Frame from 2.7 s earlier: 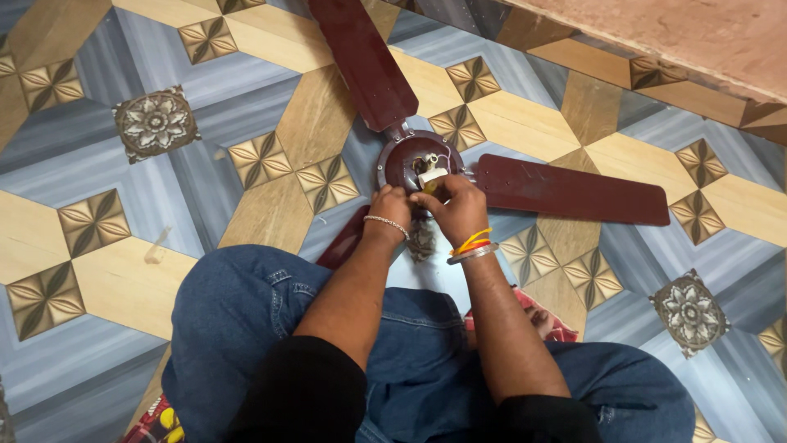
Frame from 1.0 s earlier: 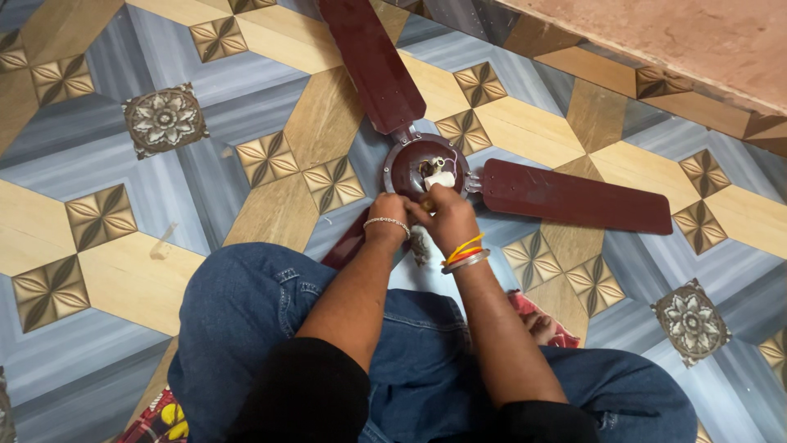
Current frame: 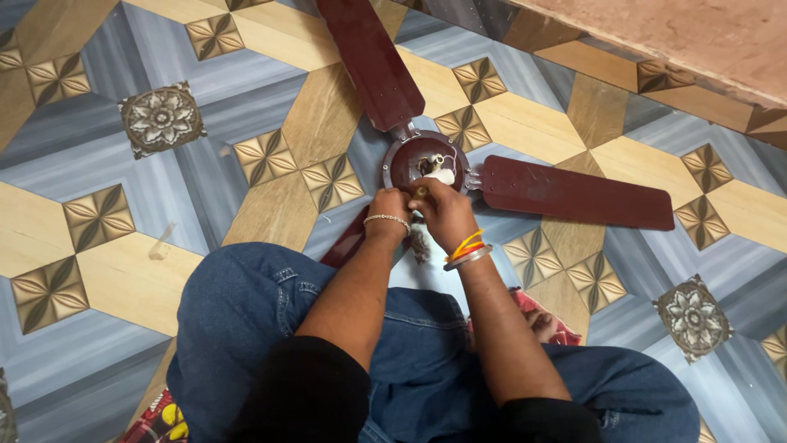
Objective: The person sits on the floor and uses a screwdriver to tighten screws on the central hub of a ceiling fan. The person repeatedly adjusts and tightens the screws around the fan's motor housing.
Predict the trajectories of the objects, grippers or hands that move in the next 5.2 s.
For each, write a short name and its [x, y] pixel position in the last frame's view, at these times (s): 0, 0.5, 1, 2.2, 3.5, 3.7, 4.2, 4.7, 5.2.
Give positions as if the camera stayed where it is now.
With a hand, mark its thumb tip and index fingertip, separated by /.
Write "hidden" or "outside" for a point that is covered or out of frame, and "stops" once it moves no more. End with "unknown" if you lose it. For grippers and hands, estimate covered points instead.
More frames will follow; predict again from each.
maroon ceiling fan: [425, 166] [425, 166] [425, 166] [422, 172] stops
yellow-handled screwdriver: [421, 193] [425, 193] [443, 189] [425, 244] [427, 238] [429, 239] [439, 237] [439, 218] [424, 197]
left hand: [408, 206]/[410, 203] [410, 205]/[411, 204] [407, 203]/[411, 204] [389, 192]/[392, 190] [371, 196]/[370, 194] [371, 196]/[371, 194] [397, 206]/[406, 207] [396, 211]/[402, 213] [403, 220]/[406, 212]
right hand: [410, 201]/[417, 182] [408, 201]/[425, 190] [422, 189]/[447, 188] [439, 234]/[440, 229] [440, 211]/[433, 217] [441, 211]/[434, 217] [442, 213]/[446, 236] [435, 195]/[440, 195] [419, 192]/[425, 178]

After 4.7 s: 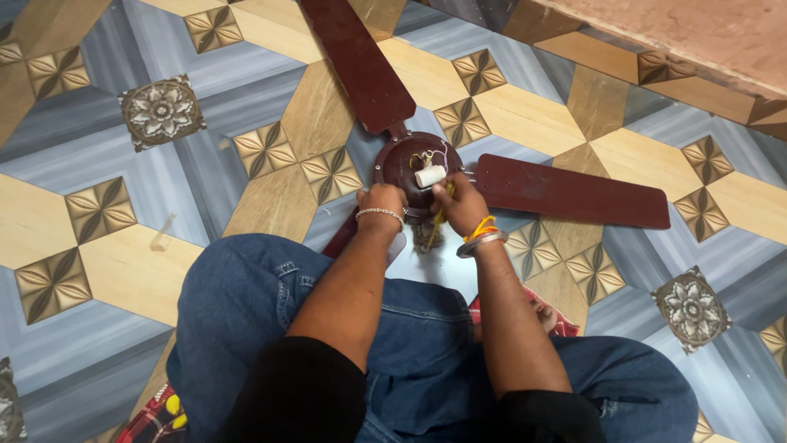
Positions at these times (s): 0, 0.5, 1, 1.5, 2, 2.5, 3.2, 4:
yellow-handled screwdriver: [440, 212] [425, 189] [420, 189] [417, 186] [411, 193] [422, 188] [413, 189] [414, 188]
left hand: [398, 205]/[404, 207] [405, 213]/[408, 205] [409, 216]/[409, 203] [409, 206]/[407, 200] [403, 196]/[405, 198] stops
right hand: [436, 189]/[441, 189] [420, 185]/[426, 171] [413, 188]/[418, 170] [406, 193]/[416, 175] [410, 196]/[402, 176] [402, 193]/[419, 180] [400, 200]/[415, 182] [398, 199]/[411, 182]

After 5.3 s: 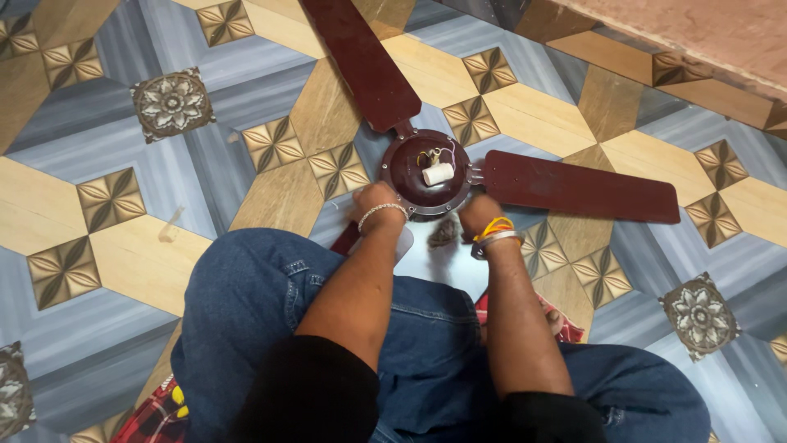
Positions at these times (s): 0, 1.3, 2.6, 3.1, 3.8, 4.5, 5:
left hand: [390, 199]/[387, 194] [402, 201]/[407, 205] [406, 208]/[408, 203] [406, 209]/[407, 202] [407, 210]/[408, 203] [410, 207]/[408, 203] [415, 212]/[411, 202]
right hand: [458, 204]/[466, 204] [444, 204]/[442, 215] [419, 188]/[427, 172] [419, 186]/[428, 171] [415, 187]/[424, 171] [407, 194]/[421, 180] [403, 202]/[414, 182]

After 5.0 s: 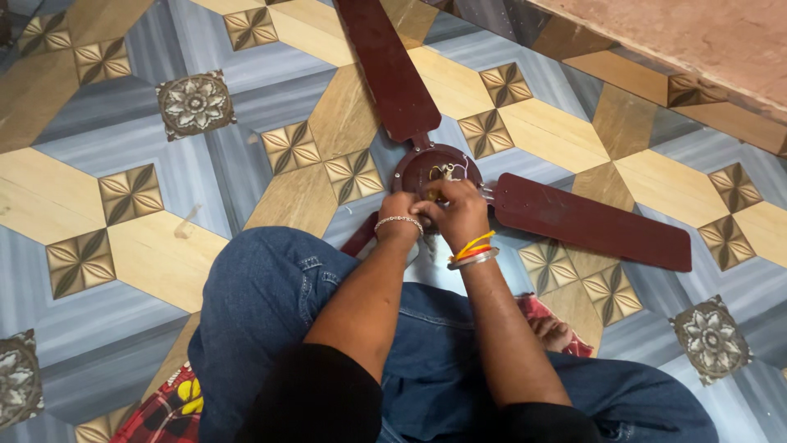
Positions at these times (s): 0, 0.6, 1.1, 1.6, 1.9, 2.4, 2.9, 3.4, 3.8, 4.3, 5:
yellow-handled screwdriver: [432, 196] [424, 195] [436, 192] [425, 195] [435, 192] [426, 196] [422, 194] [434, 191] [438, 191] [497, 211] [483, 216]
left hand: [425, 218]/[421, 207] [423, 218]/[420, 204] [426, 210]/[422, 201] [423, 202]/[417, 197] [423, 205]/[424, 204] [420, 206]/[420, 200] [419, 208]/[418, 199] [418, 202]/[424, 200] [423, 210]/[427, 197] [372, 164]/[364, 157] [389, 188]/[388, 177]
right hand: [414, 206]/[427, 188] [415, 206]/[426, 185] [420, 206]/[438, 188] [420, 206]/[427, 182] [418, 207]/[433, 185] [420, 206]/[426, 184] [418, 207]/[430, 183] [420, 202]/[436, 187] [430, 194]/[441, 183] [535, 188]/[522, 189] [462, 216]/[465, 219]

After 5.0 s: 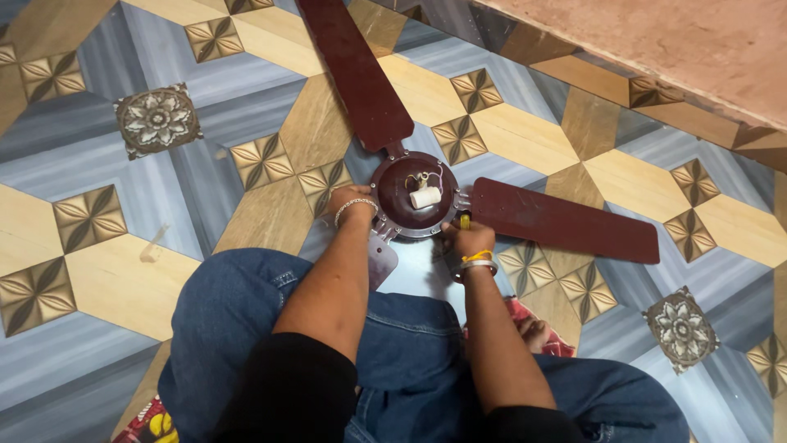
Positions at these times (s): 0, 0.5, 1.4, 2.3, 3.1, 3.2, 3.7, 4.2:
yellow-handled screwdriver: [465, 224] [470, 220] [469, 204] [434, 202] [424, 206] [421, 205] [427, 203] [431, 206]
left hand: [369, 201]/[367, 190] [373, 197]/[369, 184] [403, 174]/[403, 124] [383, 189]/[387, 187] [392, 207]/[397, 197] [394, 207]/[406, 197] [414, 202]/[427, 178] [421, 202]/[425, 191]
right hand: [443, 225]/[447, 228] [448, 215]/[454, 210] [456, 194]/[458, 181] [427, 205]/[436, 193] [418, 211]/[424, 184] [417, 212]/[421, 183] [417, 204]/[424, 191] [418, 203]/[425, 197]

